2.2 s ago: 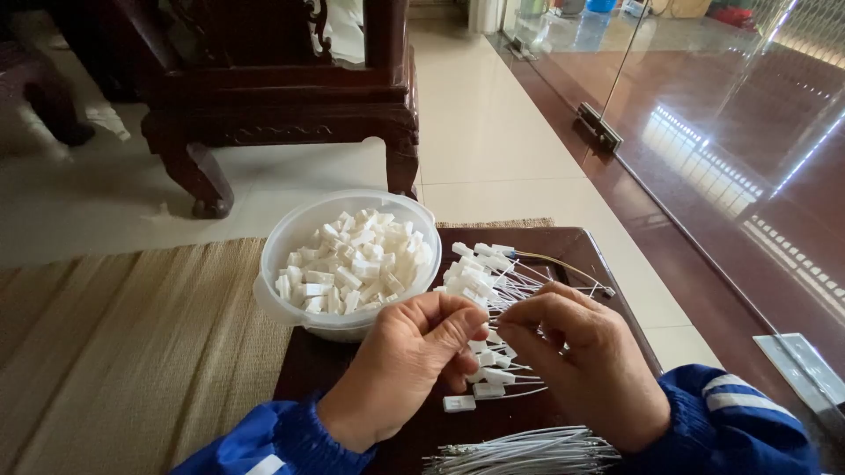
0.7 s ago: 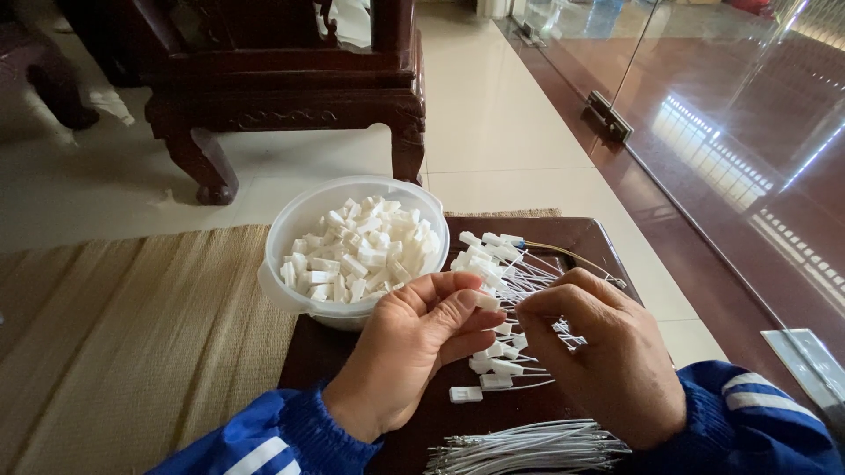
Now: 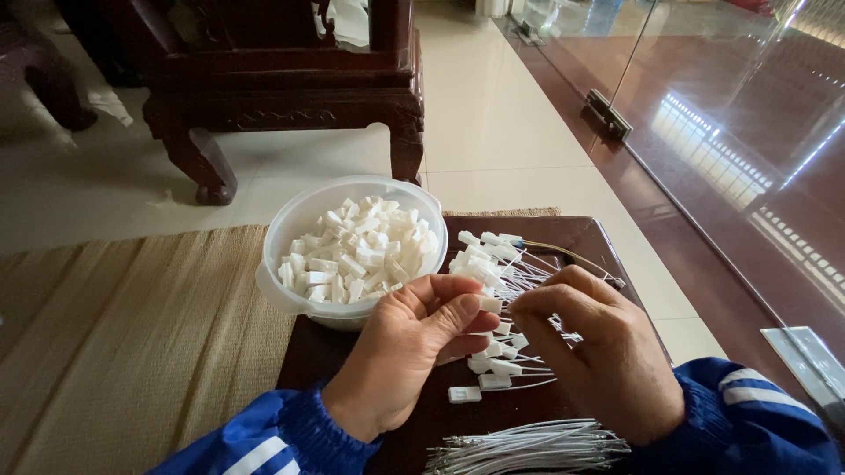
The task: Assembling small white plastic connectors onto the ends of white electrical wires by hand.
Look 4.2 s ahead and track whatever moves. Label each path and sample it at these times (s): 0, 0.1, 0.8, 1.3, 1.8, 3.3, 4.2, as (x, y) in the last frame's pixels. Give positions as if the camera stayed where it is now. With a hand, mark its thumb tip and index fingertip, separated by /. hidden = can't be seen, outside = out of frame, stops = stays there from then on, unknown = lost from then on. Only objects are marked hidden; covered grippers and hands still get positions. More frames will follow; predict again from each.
left hand: (475, 298)/(477, 291) (479, 302)/(479, 296) (487, 309)/(484, 300) (488, 316)/(486, 301) (498, 314)/(496, 303) (486, 310)/(498, 310) (481, 316)/(493, 311)
right hand: (516, 316)/(514, 310) (517, 316)/(516, 312) (522, 315)/(526, 317) (523, 318)/(529, 324) (524, 313)/(528, 313) (526, 354)/(517, 355) (521, 325)/(515, 311)

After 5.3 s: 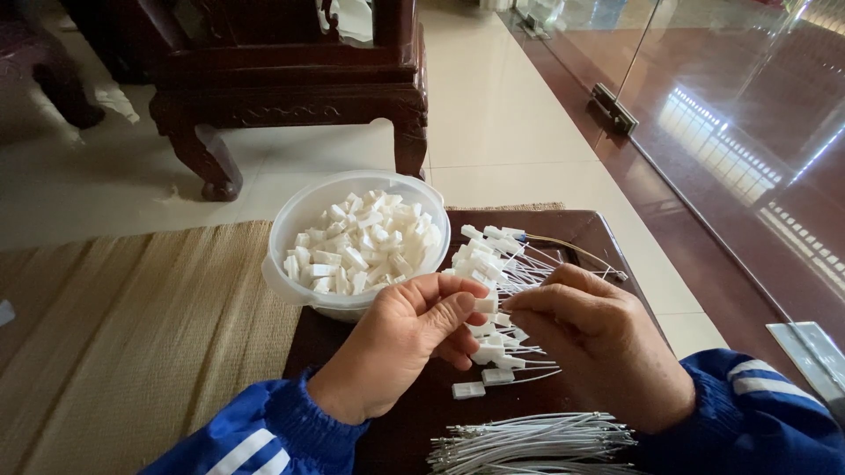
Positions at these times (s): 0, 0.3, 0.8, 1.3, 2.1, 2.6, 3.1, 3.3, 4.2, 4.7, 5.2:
white wire with metal terminal: (507, 311) (512, 313) (512, 312) (514, 312) (510, 309) (511, 313) (516, 313) (525, 313) (514, 315) stops
left hand: (475, 298)/(489, 295) (475, 297)/(489, 296) (475, 297)/(485, 293) (476, 298)/(489, 293) (477, 299)/(487, 296) (479, 302)/(489, 298) (493, 319)/(498, 299) stops
right hand: (513, 316)/(509, 308) (524, 312)/(525, 317) (526, 310)/(528, 321) (528, 311)/(531, 324) (519, 311)/(523, 314) (521, 314)/(528, 324) (524, 315)/(531, 321) (541, 314)/(537, 323) (523, 319)/(529, 323) (516, 319)/(522, 324) (523, 315)/(532, 322)

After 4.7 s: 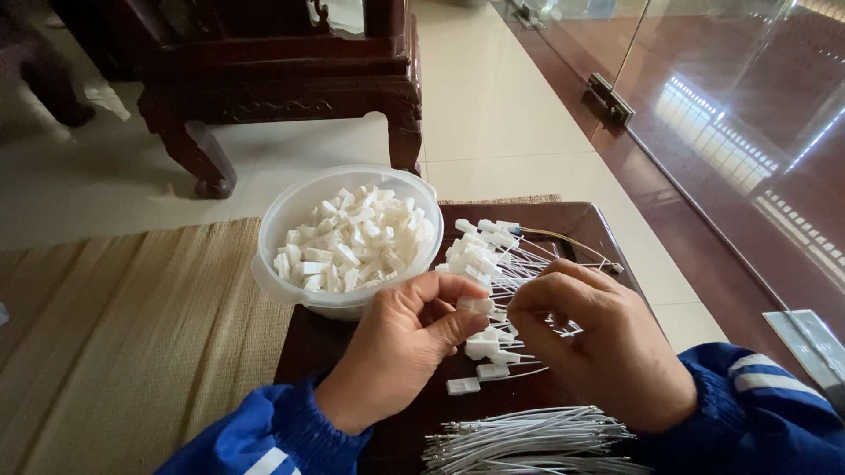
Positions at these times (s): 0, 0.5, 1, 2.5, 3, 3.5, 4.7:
white plastic connector: (475, 306) (480, 305) (478, 304) (483, 306) (486, 306) (493, 312) hidden
left hand: (487, 313)/(488, 302) (484, 308)/(489, 296) (481, 308)/(486, 299) (481, 308)/(490, 297) (477, 305)/(489, 293) (484, 312)/(491, 301) (353, 223)/(381, 244)
right hand: (510, 313)/(516, 318) (517, 308)/(526, 316) (521, 308)/(531, 314) (515, 315)/(522, 318) (518, 312)/(527, 317) (512, 314)/(520, 322) (488, 363)/(501, 369)

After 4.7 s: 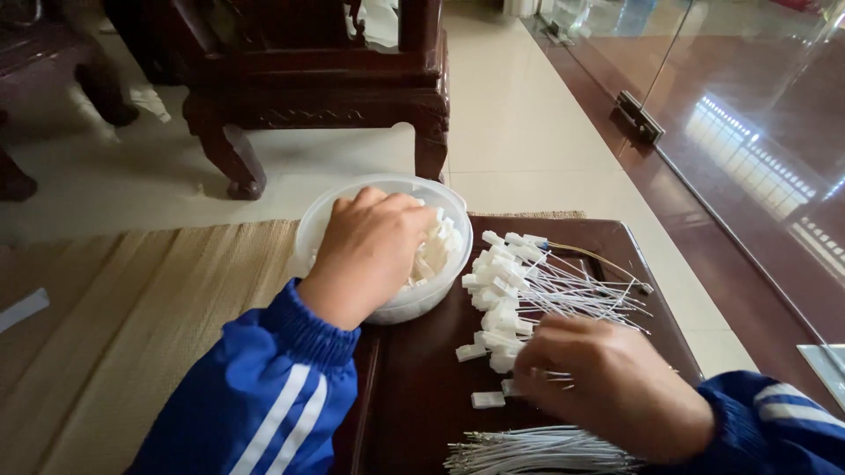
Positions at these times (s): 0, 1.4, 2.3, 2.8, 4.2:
white plastic connector: hidden hidden hidden (438, 204) (512, 286)
white wire with metal terminal: hidden hidden (514, 392) (516, 331) (556, 309)
left hand: (386, 230)/(412, 252) (440, 232)/(428, 243) (432, 232)/(430, 251) (429, 196)/(444, 202) (508, 288)/(523, 270)
right hand: (514, 375)/(527, 382) (523, 437)/(533, 443) (516, 394)/(516, 397) (536, 346)/(522, 335) (568, 312)/(562, 318)

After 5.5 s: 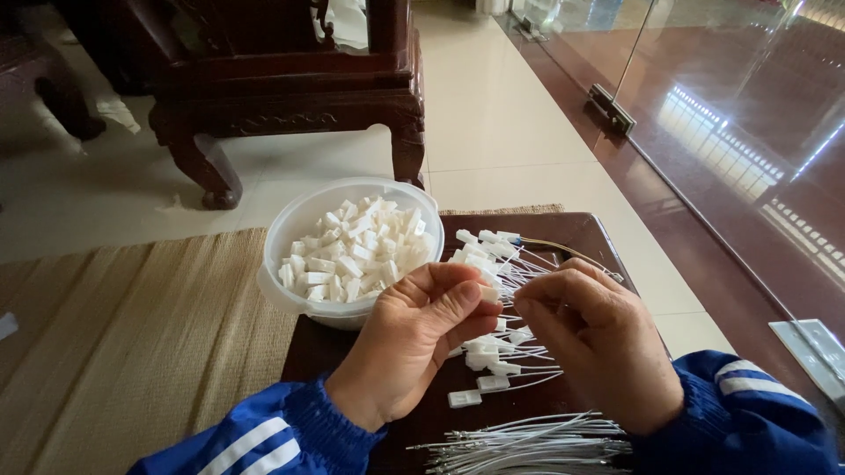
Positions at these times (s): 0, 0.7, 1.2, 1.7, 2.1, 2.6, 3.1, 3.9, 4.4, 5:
white plastic connector: (488, 294) (496, 299) (498, 301) (502, 307) (479, 313) hidden hidden hidden hidden hidden
white wire with metal terminal: (514, 300) (513, 303) (515, 303) (517, 310) (502, 316) hidden hidden hidden hidden hidden
left hand: (472, 291)/(475, 280) (480, 295)/(482, 283) (479, 296)/(484, 287) (484, 303)/(487, 291) (381, 236)/(389, 214) (395, 272)/(395, 251) (394, 274)/(385, 275) (476, 282)/(496, 259) (474, 297)/(482, 263) (473, 297)/(482, 285)
right hand: (523, 307)/(522, 305) (517, 307)/(519, 307) (525, 306)/(527, 308) (524, 311)/(528, 316) (506, 314)/(511, 327) (480, 424)/(508, 403) (498, 442)/(518, 433) (546, 306)/(535, 291) (532, 309)/(531, 308) (526, 309)/(526, 309)

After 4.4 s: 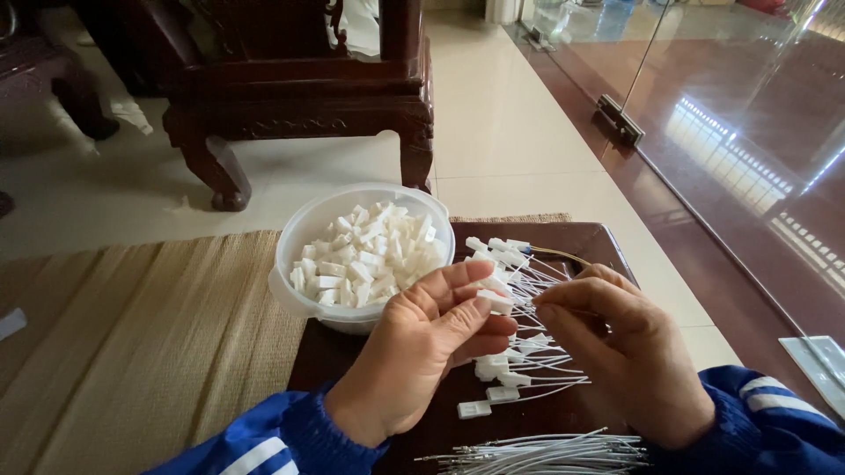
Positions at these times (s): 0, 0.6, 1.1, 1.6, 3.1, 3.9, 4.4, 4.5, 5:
white plastic connector: (494, 302) (498, 303) (498, 303) (504, 307) (508, 313) hidden hidden hidden hidden
left hand: (485, 302)/(493, 269) (485, 303)/(493, 291) (488, 300)/(495, 286) (495, 309)/(498, 295) (500, 317)/(505, 297) (413, 231)/(410, 228) (434, 229)/(404, 240) (438, 225)/(406, 236) (428, 232)/(409, 235)
right hand: (543, 316)/(542, 315) (536, 316)/(536, 316) (533, 321)/(536, 319) (531, 322)/(530, 318) (534, 320)/(536, 325) (509, 342)/(513, 347) (520, 452)/(535, 427) (508, 453)/(536, 437) (505, 449)/(529, 451)

